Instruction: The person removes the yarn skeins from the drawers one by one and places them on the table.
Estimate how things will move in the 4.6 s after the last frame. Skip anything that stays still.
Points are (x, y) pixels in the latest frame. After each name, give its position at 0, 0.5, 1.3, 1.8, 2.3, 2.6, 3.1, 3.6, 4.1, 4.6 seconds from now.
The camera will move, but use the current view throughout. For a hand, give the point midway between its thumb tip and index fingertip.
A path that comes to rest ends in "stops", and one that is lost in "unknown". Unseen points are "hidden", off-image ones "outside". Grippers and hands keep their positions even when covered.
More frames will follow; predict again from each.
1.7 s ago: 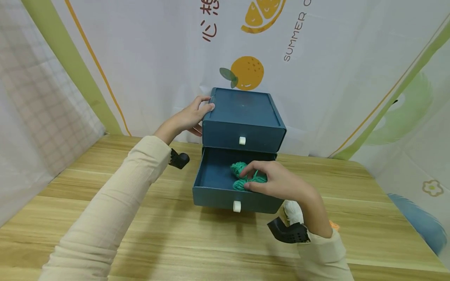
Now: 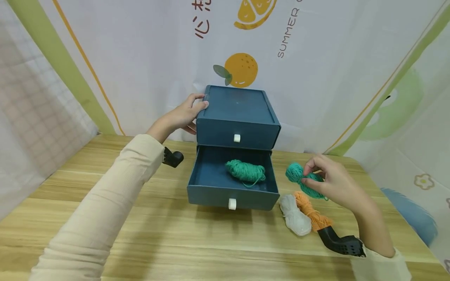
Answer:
teal yarn skein: (306, 180) (321, 189) (325, 206) stops
right hand: (300, 178) (312, 185) (316, 200) (312, 202) (312, 194) (302, 175) (255, 176) (238, 171) (236, 174) (236, 175)

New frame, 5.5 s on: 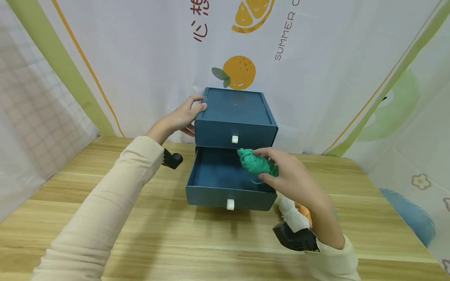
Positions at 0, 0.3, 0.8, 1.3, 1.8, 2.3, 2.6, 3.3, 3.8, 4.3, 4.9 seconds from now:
teal yarn skein with loose strand: (258, 164) (277, 160) (305, 163) (326, 178) (337, 190) (335, 199) (336, 199) (337, 204) stops
right hand: (253, 165) (272, 160) (300, 162) (320, 177) (333, 189) (332, 198) (331, 199) (333, 188) (316, 184) (250, 213) (223, 209)

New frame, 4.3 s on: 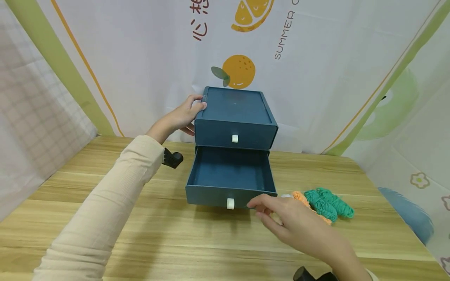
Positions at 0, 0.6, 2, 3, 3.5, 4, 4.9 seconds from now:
blue drawer with white handle: (231, 183) (231, 183) (231, 178) (232, 166) (232, 162) (232, 159) (231, 158)
right hand: (250, 212) (223, 208) (223, 198) (224, 176) (224, 168) (225, 163) (219, 181)

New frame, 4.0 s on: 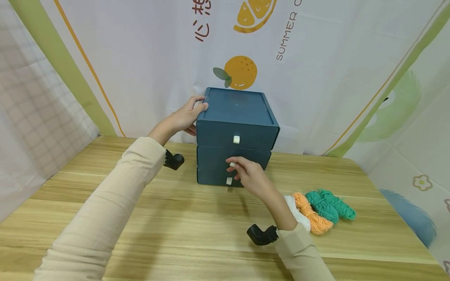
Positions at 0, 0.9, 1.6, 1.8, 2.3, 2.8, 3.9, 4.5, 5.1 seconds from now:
blue drawer with white handle: (229, 178) (229, 178) (229, 178) (229, 178) (230, 178) (229, 179) (228, 199) stops
right hand: (226, 164) (221, 182) (222, 174) (221, 181) (220, 189) (221, 194) (220, 229) (221, 236) (227, 196)

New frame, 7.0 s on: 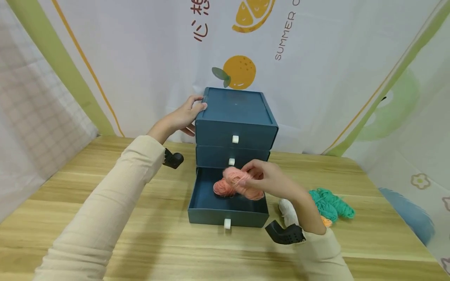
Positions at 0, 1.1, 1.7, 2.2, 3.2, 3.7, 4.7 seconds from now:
light pink yarn skein: (243, 183) (353, 192) (351, 197) stops
right hand: (239, 179) (352, 185) (349, 191) unknown

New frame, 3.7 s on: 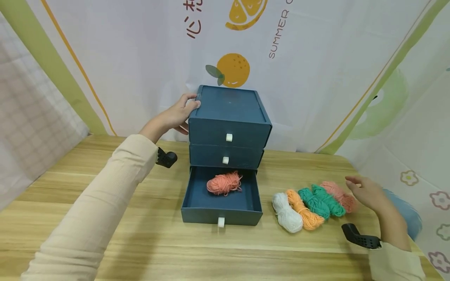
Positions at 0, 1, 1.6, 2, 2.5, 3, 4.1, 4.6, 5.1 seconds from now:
coral yarn skein: (224, 183) (223, 184) (222, 187) (221, 192) (226, 192) (228, 191) (350, 171) (359, 185) (355, 194)
right hand: (342, 179) (227, 184) (221, 182) (225, 193) (226, 190) (229, 196) (344, 173) (353, 186) (357, 187)

